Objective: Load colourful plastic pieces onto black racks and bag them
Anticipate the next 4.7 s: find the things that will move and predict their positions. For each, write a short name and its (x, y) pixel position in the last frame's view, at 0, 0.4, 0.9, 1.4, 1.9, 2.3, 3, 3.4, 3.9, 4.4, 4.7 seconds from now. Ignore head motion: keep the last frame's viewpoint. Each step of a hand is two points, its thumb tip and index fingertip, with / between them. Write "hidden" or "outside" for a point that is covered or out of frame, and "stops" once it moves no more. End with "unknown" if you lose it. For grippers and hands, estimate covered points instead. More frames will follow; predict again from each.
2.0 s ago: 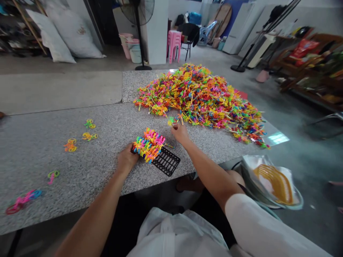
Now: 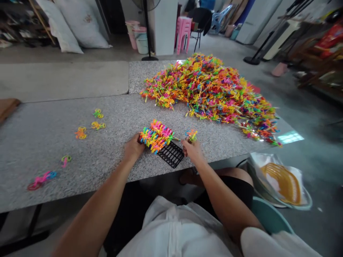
yellow and blue plastic piece cluster: (191, 113) (191, 113) (191, 113) (191, 113) (189, 118) (181, 126) (186, 131) (177, 133) (173, 136) (173, 137) (170, 139)

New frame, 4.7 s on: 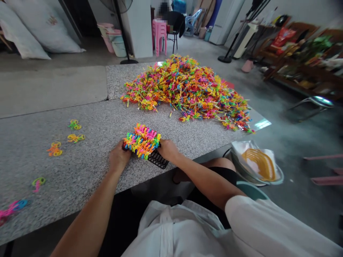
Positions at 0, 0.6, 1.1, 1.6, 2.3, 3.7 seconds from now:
purple plastic piece cluster: hidden (183, 116) (180, 133) (181, 125) (178, 134) (157, 154)
yellow, green and red plastic piece cluster: hidden hidden (174, 134) (174, 124) (171, 119) (171, 119)
right hand: (159, 146)/(158, 145) (183, 120)/(185, 118) (186, 127)/(178, 120) (185, 132)/(183, 131) (173, 143)/(174, 143) (156, 156)/(155, 157)

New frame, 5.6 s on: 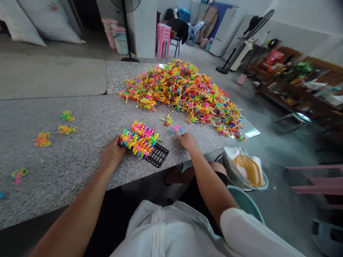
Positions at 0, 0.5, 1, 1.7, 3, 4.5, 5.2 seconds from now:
pink and blue plastic piece cluster: (176, 129) (173, 131) (159, 139) (157, 141) hidden hidden hidden
green and orange plastic piece cluster: hidden hidden hidden hidden hidden (190, 119) (183, 124)
right hand: (177, 137)/(179, 141) (163, 141)/(170, 142) (157, 144)/(156, 145) (155, 147)/(155, 145) unknown

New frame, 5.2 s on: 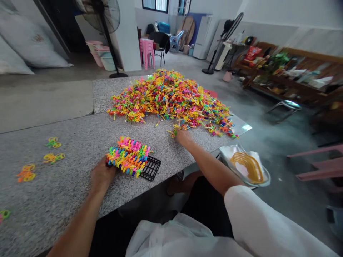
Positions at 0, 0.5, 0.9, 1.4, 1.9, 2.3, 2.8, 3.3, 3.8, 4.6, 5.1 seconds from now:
green and orange plastic piece cluster: (175, 131) (166, 137) (166, 143) (166, 143) (152, 151) (149, 154) hidden hidden hidden hidden hidden
mostly yellow plastic piece cluster: hidden hidden hidden (182, 133) (182, 133) (182, 133) (181, 129) (177, 141) (161, 163) (152, 168) (143, 169)
right hand: (178, 134)/(177, 132) (168, 136)/(162, 136) (171, 141)/(169, 142) (162, 149)/(163, 153) (151, 159)/(152, 161) (150, 160)/(149, 160) (180, 133)/(178, 132) (185, 141)/(181, 138) (156, 170)/(156, 171) (151, 172)/(151, 171) (150, 171)/(148, 171)

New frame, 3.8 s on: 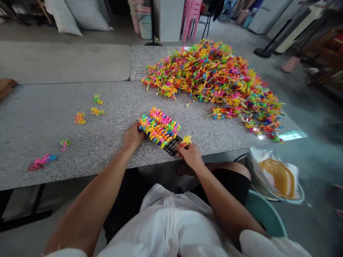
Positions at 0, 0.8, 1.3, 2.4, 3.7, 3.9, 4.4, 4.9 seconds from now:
mostly yellow plastic piece cluster: (186, 141) (176, 143) (167, 142) hidden hidden hidden hidden hidden
orange, red and yellow plastic piece cluster: hidden hidden hidden (189, 109) (192, 110) (193, 110) (180, 145) (170, 146)
right hand: (178, 146)/(178, 147) (172, 147)/(172, 147) (171, 146)/(169, 145) (200, 130)/(201, 131) unknown

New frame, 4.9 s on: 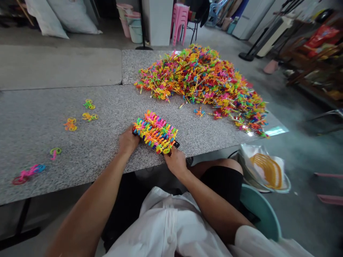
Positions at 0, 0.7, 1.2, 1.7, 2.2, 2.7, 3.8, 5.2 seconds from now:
blue and orange plastic piece cluster: (199, 112) (200, 112) (190, 114) (185, 133) (176, 137) hidden hidden hidden
pink and red plastic piece cluster: (218, 114) (218, 114) (218, 114) (218, 114) (218, 114) (218, 114) (201, 123) (187, 143)
right hand: (165, 153)/(166, 150) (207, 115)/(205, 108) (198, 115)/(197, 114) (178, 139)/(178, 140) (174, 143)/(174, 142) (195, 127)/(191, 126) (205, 121)/(201, 121) (184, 149)/(183, 150)

